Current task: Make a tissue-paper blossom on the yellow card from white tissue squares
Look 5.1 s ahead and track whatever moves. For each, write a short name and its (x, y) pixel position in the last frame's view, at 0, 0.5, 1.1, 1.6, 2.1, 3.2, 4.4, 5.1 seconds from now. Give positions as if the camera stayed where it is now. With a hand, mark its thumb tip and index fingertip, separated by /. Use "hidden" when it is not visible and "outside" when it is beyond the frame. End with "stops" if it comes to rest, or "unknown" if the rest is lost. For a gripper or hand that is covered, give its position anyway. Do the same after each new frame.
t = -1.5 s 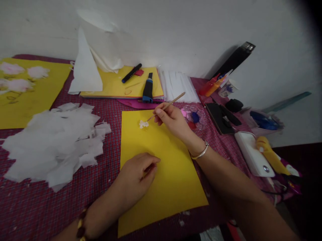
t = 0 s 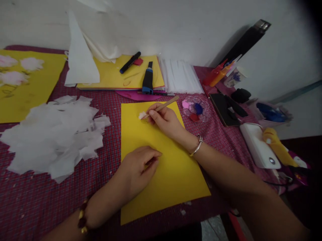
thin wooden stick: (161, 107) (167, 103) (199, 83) (181, 125) (207, 142) (191, 150) (178, 134) (173, 108)
white tissue square: hidden hidden hidden hidden (138, 135) (151, 146) (154, 149) (151, 116)
left hand: (157, 159)/(162, 160) (157, 161)/(163, 161) (125, 180)/(131, 177) (85, 153)/(86, 155) (146, 140)/(139, 134) (149, 147)/(148, 144) (155, 156)/(158, 148) (157, 169)/(164, 169)
right hand: (148, 110)/(149, 115) (156, 103)/(157, 107) (189, 86)/(188, 96) (171, 126)/(168, 133) (187, 142)/(180, 143) (168, 150)/(161, 149) (169, 138)/(167, 141) (158, 110)/(161, 112)

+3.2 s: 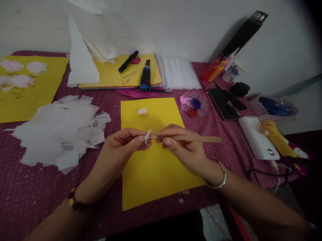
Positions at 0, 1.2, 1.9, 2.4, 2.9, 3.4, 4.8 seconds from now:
thin wooden stick: (185, 138) (174, 126) (170, 102) (165, 101) (143, 87) (165, 112) (177, 125)
white tissue square: (147, 137) (152, 140) (149, 111) (145, 111) (144, 111) hidden hidden
left hand: (146, 138)/(146, 136) (152, 147)/(155, 140) (155, 160)/(163, 161) (155, 160)/(163, 160) (156, 160)/(164, 162) (155, 163)/(161, 166) (149, 134)/(147, 133)
right hand: (164, 140)/(156, 138) (165, 129)/(163, 132) (156, 104)/(158, 106) (152, 107)/(152, 107) (141, 103)/(144, 105) (161, 106)/(163, 111) (167, 129)/(166, 127)

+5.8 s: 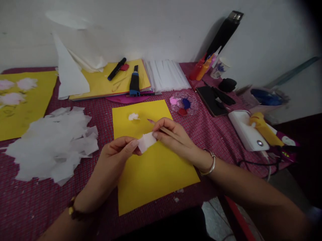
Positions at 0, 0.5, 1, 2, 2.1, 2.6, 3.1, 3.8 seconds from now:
thin wooden stick: (168, 132) (167, 136) (173, 146) (168, 137) (168, 136) (163, 132) (147, 121) (145, 113)
white tissue square: (148, 140) (148, 143) (139, 139) (140, 143) (141, 146) (144, 146) (134, 128) (130, 121)
white tissue square: (142, 146) hidden hidden hidden hidden (117, 143) stops
left hand: (137, 141)/(139, 149) (145, 147)/(144, 139) (140, 141)/(141, 141) (139, 146)/(139, 144) (142, 149)/(141, 148) (141, 150)/(144, 151) (142, 154)/(142, 135) (149, 160)/(151, 163)
right hand: (154, 135)/(157, 132) (153, 139)/(155, 138) (156, 146)/(141, 147) (154, 139)/(149, 143) (154, 136)/(144, 144) (153, 134)/(150, 138) (148, 117)/(146, 121) (133, 118)/(134, 120)

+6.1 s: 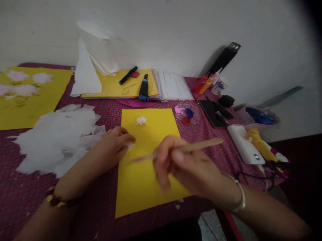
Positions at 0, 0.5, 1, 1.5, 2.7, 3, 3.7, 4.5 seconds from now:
thin wooden stick: (176, 151) (170, 147) (168, 155) (178, 149) (166, 138) (178, 125) (183, 119) (164, 115)
white tissue square: (130, 145) (133, 137) (140, 141) (143, 145) (153, 147) (161, 130) (163, 121) (146, 118)
left hand: (128, 144)/(134, 142) (140, 140)/(138, 141) (144, 143)/(145, 141) (143, 142)/(148, 140) (148, 153)/(155, 139) (136, 121)/(149, 118) (143, 118)/(144, 122) (141, 117)/(143, 121)
right hand: (172, 151)/(159, 161) (166, 151)/(153, 147) (156, 155)/(141, 152) (161, 149)/(151, 150) (164, 132)/(161, 141) (176, 121)/(170, 127) (178, 114)/(173, 119) (156, 116)/(153, 120)

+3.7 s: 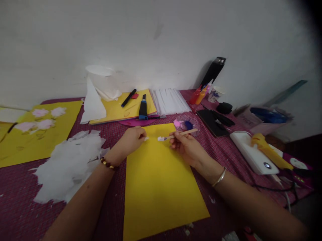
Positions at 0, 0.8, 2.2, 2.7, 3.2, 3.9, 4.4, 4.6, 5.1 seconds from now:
thin wooden stick: (180, 135) (163, 132) (167, 140) (167, 142) (168, 144) (176, 147) (168, 158) stops
white tissue square: (161, 139) (147, 137) hidden hidden hidden hidden hidden hidden hidden
white tissue square: hidden hidden hidden hidden hidden (129, 149) (141, 158) stops
left hand: (144, 137)/(145, 140) (142, 136)/(144, 139) (109, 147)/(113, 145) (102, 151)/(100, 154) (105, 149)/(106, 149) (130, 147)/(124, 147) (145, 156)/(141, 154) (144, 156)/(140, 154) (137, 156)/(136, 149)
right hand: (175, 132)/(171, 135) (156, 134)/(154, 138) (160, 141)/(159, 145) (159, 145)/(159, 149) (159, 146)/(159, 150) (167, 149)/(162, 148) (159, 160)/(152, 161) stops

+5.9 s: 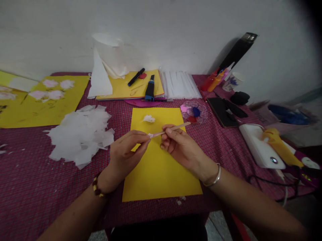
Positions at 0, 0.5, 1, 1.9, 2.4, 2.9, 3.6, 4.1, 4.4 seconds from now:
thin wooden stick: (170, 129) (169, 131) (182, 115) (159, 117) (166, 113) (171, 125) (179, 123) (172, 135) (167, 141)
white tissue square: (150, 136) (153, 139) (161, 118) (147, 122) (148, 120) hidden hidden hidden hidden
white tissue square: hidden hidden hidden hidden hidden hidden (140, 133) (154, 138) (152, 145)
left hand: (149, 141)/(151, 142) (150, 142)/(152, 145) (149, 121)/(150, 119) (148, 116)/(148, 121) (146, 118)/(149, 118) unknown
right hand: (165, 129)/(163, 130) (165, 128)/(163, 130) (176, 113)/(176, 115) (151, 119)/(149, 121) (154, 116)/(154, 119) (162, 126)/(164, 128) (170, 122)/(166, 125) (162, 137)/(162, 136) (159, 143)/(157, 140)

